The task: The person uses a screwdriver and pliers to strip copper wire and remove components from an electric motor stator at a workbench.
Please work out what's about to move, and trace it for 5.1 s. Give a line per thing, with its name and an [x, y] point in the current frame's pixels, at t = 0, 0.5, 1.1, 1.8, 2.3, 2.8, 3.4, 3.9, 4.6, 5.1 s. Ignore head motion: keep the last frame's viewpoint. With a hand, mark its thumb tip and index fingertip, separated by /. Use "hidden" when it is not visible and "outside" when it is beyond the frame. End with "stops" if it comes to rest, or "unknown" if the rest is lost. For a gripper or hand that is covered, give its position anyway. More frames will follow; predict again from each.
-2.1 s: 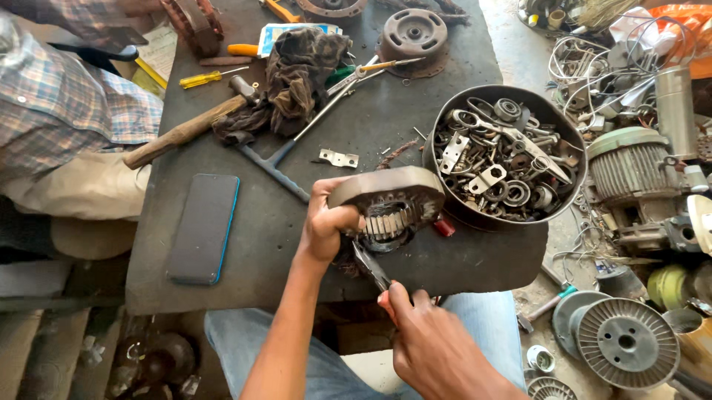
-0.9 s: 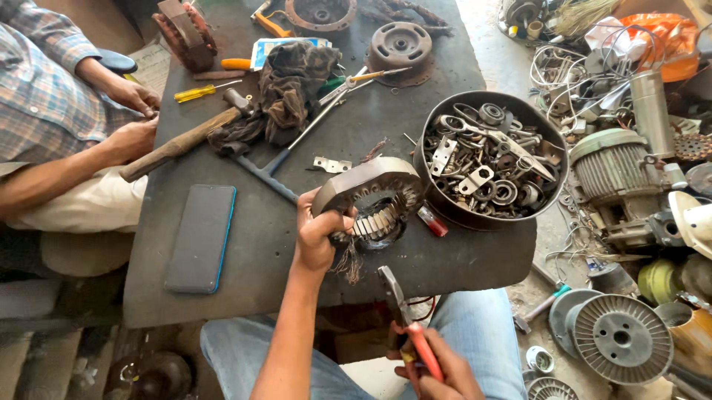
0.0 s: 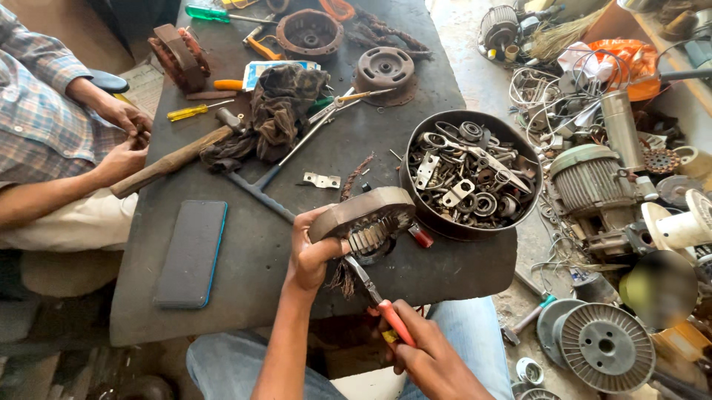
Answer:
round metal motor stator: [364, 221] [374, 227] [377, 223] [364, 229] [343, 232] [335, 225] [353, 232] [357, 235] [352, 224] [360, 224]
red-handled pliers: [382, 308] [392, 312] [392, 270] [370, 336] [460, 181] [462, 168] stops
small yellow screwdriver with red end: [418, 233] [418, 233] [418, 233] [418, 233] [418, 233] [401, 213] [400, 295] [378, 275] [372, 273] [365, 270]
left hand: [338, 248]/[351, 223] [352, 254]/[352, 227] [352, 249]/[358, 214] [338, 250]/[342, 220] [325, 265]/[309, 227] [312, 268]/[318, 246] [332, 274]/[322, 228] [334, 269]/[330, 225] [327, 257]/[324, 228] [337, 256]/[339, 220]
right hand: [401, 351]/[381, 308] [404, 357]/[377, 319] [423, 297]/[411, 280] outside/[367, 344] [470, 223]/[478, 197] [409, 243]/[405, 225] [396, 294]/[399, 278] [371, 279]/[370, 263] [368, 279]/[362, 261] [362, 279]/[358, 262]

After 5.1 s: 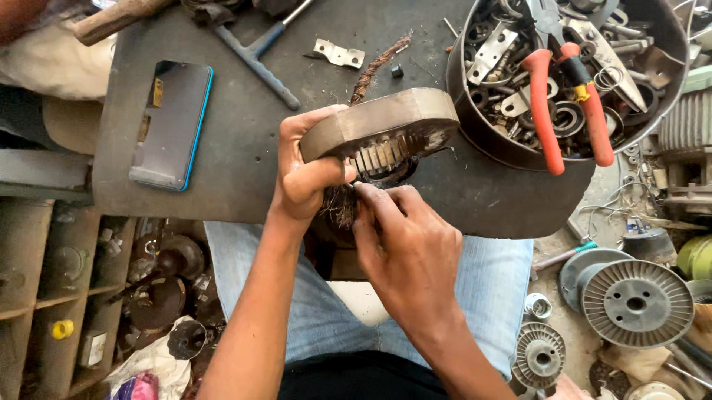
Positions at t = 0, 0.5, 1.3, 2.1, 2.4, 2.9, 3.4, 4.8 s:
round metal motor stator: [379, 133] [374, 130] [377, 120] [370, 112] [377, 116] [381, 123] [363, 107] [388, 142]
small yellow screwdriver with red end: [367, 201] [415, 190] [391, 171] [381, 162] [374, 168] [393, 183] [378, 221] [381, 173]
left hand: [338, 172]/[351, 122] [337, 171]/[330, 114] [350, 157]/[361, 134] [332, 172]/[357, 134] [331, 181]/[364, 130] [337, 175]/[352, 148] [324, 162]/[360, 125] [357, 194]/[332, 74]
right hand: [362, 211]/[360, 188] [387, 186]/[404, 164] [387, 177]/[369, 148] [378, 156]/[369, 136] [379, 166]/[374, 138] [383, 167]/[396, 142] [382, 203]/[379, 175] [385, 172]/[398, 164]

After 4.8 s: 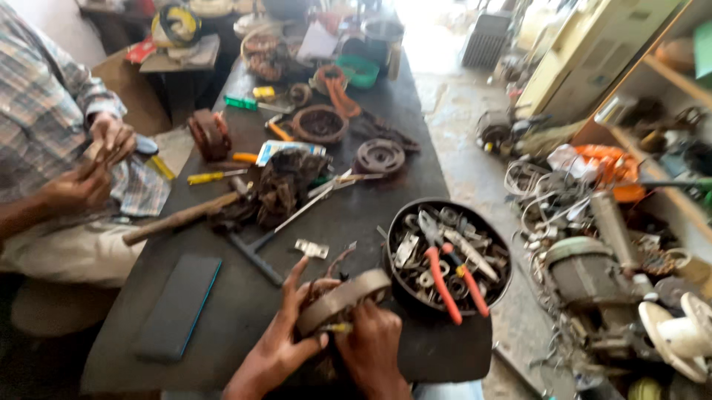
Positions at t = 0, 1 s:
round metal motor stator: [343, 301] [348, 286]
small yellow screwdriver with red end: [340, 328] [356, 326]

